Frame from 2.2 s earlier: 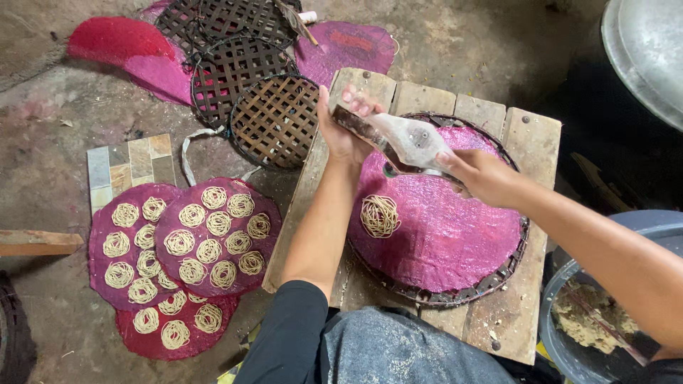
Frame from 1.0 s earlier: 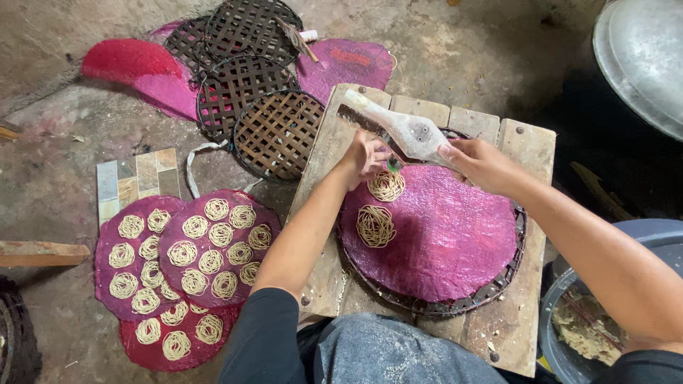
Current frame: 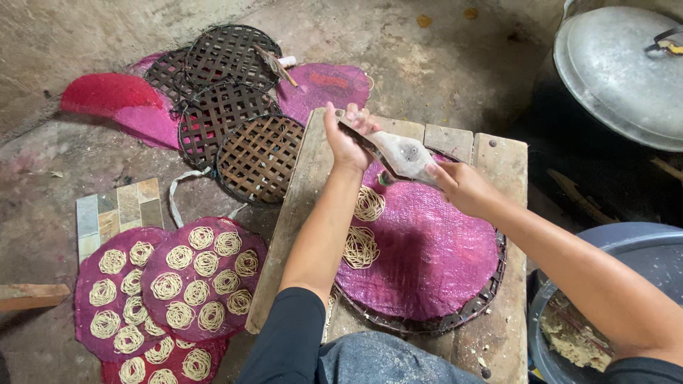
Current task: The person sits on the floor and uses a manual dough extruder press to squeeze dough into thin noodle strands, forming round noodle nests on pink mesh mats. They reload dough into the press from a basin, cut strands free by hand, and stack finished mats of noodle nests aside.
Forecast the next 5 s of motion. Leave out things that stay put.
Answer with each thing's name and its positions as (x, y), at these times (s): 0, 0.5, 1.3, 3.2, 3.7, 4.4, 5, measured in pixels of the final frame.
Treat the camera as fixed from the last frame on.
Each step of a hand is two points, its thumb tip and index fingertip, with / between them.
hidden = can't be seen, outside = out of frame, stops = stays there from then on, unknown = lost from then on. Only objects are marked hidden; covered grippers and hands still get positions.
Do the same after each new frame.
wooden dough extruder press: (403, 157) (409, 154) (438, 137) (516, 364) outside (383, 288) (465, 288)
left hand: (326, 99)/(349, 119) (334, 104)/(353, 118) (398, 131)/(411, 134) (412, 218)/(418, 201) (410, 380)/(431, 377) (368, 318)/(392, 302) (450, 320)/(458, 312)
right hand: (428, 165)/(434, 164) (435, 162)/(439, 166) (458, 147)/(453, 152) outside/(503, 360) outside outside (635, 358)/(650, 335)

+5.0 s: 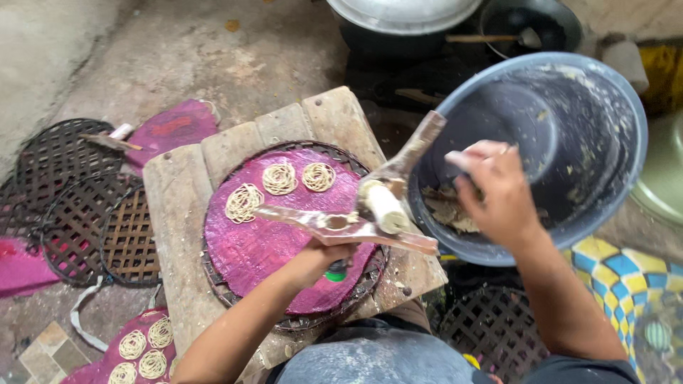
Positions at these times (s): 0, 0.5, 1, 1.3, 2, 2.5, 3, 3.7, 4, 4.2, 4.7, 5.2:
wooden dough extruder press: (347, 219) (373, 210) (412, 187) (426, 164) (430, 172) (429, 176) (422, 174) (451, 177) (423, 150) (408, 142) (440, 161) (378, 138)
wooden dough scooping stick: (443, 196) (488, 206) (492, 185) (483, 193) (486, 174) (499, 174) (537, 175) (490, 203) (474, 205) (502, 208) (469, 220) (493, 200)
left hand: (349, 252)/(355, 241) (362, 236)/(369, 233) (405, 212)/(409, 207) (428, 190)/(427, 188) (436, 198)/(424, 138) (439, 202)/(429, 135) (440, 202)/(427, 130) (450, 186)/(439, 120) (433, 161)/(418, 118) (430, 162)/(423, 133) (454, 175)/(445, 147) (396, 150)/(383, 118)
right hand: (461, 186)/(456, 162) (501, 218)/(502, 207) (524, 209)/(507, 180) (489, 215)/(488, 193) (503, 203)/(504, 179) (516, 202)/(515, 176) (546, 213)/(547, 189) (496, 243)/(505, 215) (491, 248)/(493, 220) (511, 226)/(508, 212) (459, 238)/(459, 236) (515, 221)/(505, 208)

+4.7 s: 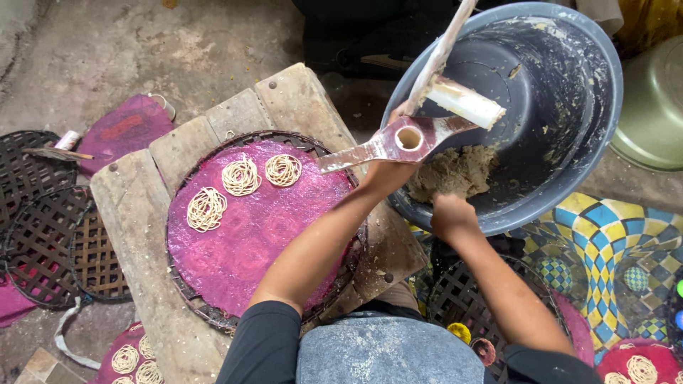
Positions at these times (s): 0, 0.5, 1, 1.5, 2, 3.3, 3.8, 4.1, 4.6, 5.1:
wooden dough extruder press: (410, 134) (340, 117) (301, 164) (295, 204) (193, 229) (190, 200) (188, 205) (198, 203) (163, 240) (197, 266)
wooden dough scooping stick: (448, 190) (468, 171) (467, 174) (312, 189) (170, 228) hidden (215, 225) (235, 199) (449, 74) (386, 212)
left hand: (426, 148)/(414, 119) (360, 128)/(342, 94) (313, 170)/(293, 138) (307, 215)/(285, 174) (220, 234)/(190, 208) (213, 208)/(180, 197) (199, 205)/(149, 187) (211, 211)/(161, 189) (184, 236)/(156, 225) (227, 268)/(215, 258)
right hand: (440, 210)/(439, 208) (493, 189)/(482, 176) (494, 185)/(491, 172) (346, 188)/(347, 175) (276, 192)/(245, 178) (212, 190)/(168, 180) (294, 216)/(268, 207) (301, 199)/(283, 193) (466, 127)/(461, 120) (265, 259)/(255, 253)

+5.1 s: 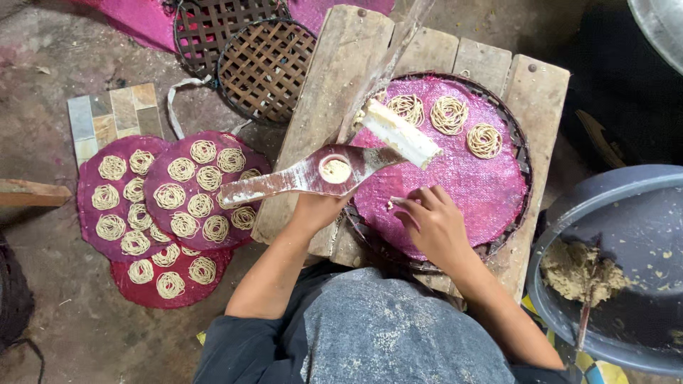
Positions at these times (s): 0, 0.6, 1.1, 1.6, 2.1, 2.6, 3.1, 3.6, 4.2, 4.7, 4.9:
wooden dough extruder press: (337, 165) (344, 167) (336, 166) (372, 176) (436, 215) (407, 242) (432, 164) (417, 121) (423, 126) (443, 117) (440, 109)
left hand: (355, 189)/(355, 173) (360, 175)/(341, 127) (353, 175)/(341, 141) (387, 199)/(388, 180) (408, 256)/(430, 213) (408, 252)/(414, 232) (318, 100)/(395, 50) (327, 46)/(346, 44) (339, 50)/(362, 48) (394, 90)/(403, 96) (381, 111)/(389, 106)
right hand: (403, 215)/(401, 204) (404, 215)/(404, 200) (404, 193)/(402, 186) (454, 172)/(476, 128) (527, 210)/(564, 158) (420, 266)/(423, 260) (503, 183)/(447, 204) (464, 146)/(472, 152) (469, 141)/(463, 166) (481, 134)/(469, 141) (473, 129)/(465, 130)

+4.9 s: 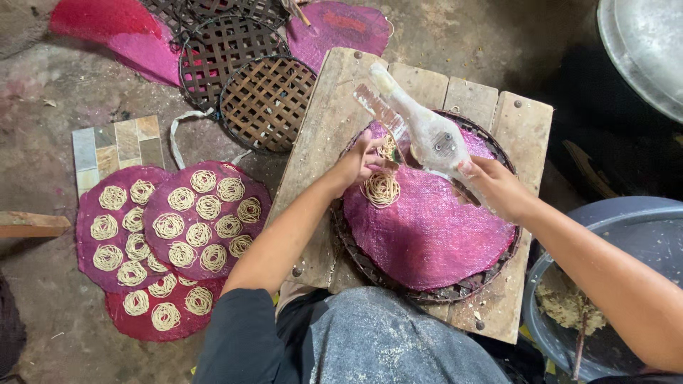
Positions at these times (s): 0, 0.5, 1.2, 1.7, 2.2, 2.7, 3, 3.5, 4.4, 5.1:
wooden dough extruder press: (432, 144) (453, 184) (458, 150) (469, 151) (482, 137) (517, 151) (527, 161) (501, 192) (511, 183) (533, 191)
left hand: (376, 145)/(384, 140) (357, 102)/(416, 92) (379, 76)/(406, 89) (394, 81)/(423, 86) (422, 146)/(426, 132) (410, 171)/(423, 162) (416, 173)/(429, 159) (433, 106)/(456, 131) (445, 109)/(467, 124) (472, 187)/(470, 164)
right hand: (464, 163)/(457, 163) (501, 193)/(463, 209) (493, 171)/(486, 189) (502, 169)/(496, 183) (509, 164)/(496, 164) (557, 190)/(517, 188) (567, 203)/(525, 208) (534, 212)/(522, 243) (544, 203)/(530, 210) (561, 219)/(539, 229)

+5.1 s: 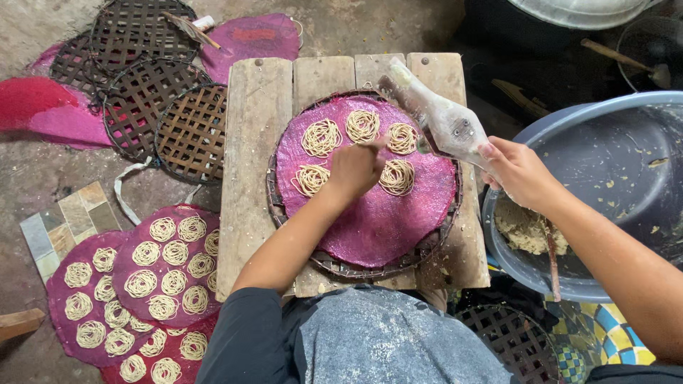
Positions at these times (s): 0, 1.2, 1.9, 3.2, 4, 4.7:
wooden dough extruder press: (450, 128) (469, 166) (495, 142) (375, 232) (255, 237) (244, 234)
left hand: (397, 144)/(392, 123) (394, 107)/(406, 123) (423, 157)/(419, 138) (382, 235)/(397, 209) (260, 272)/(294, 245) (264, 252)/(263, 246)
right hand: (480, 146)/(470, 162) (503, 173)/(498, 182) (520, 165)/(506, 175) (410, 263)/(418, 201) (407, 210)/(415, 196) (345, 140)/(345, 130)

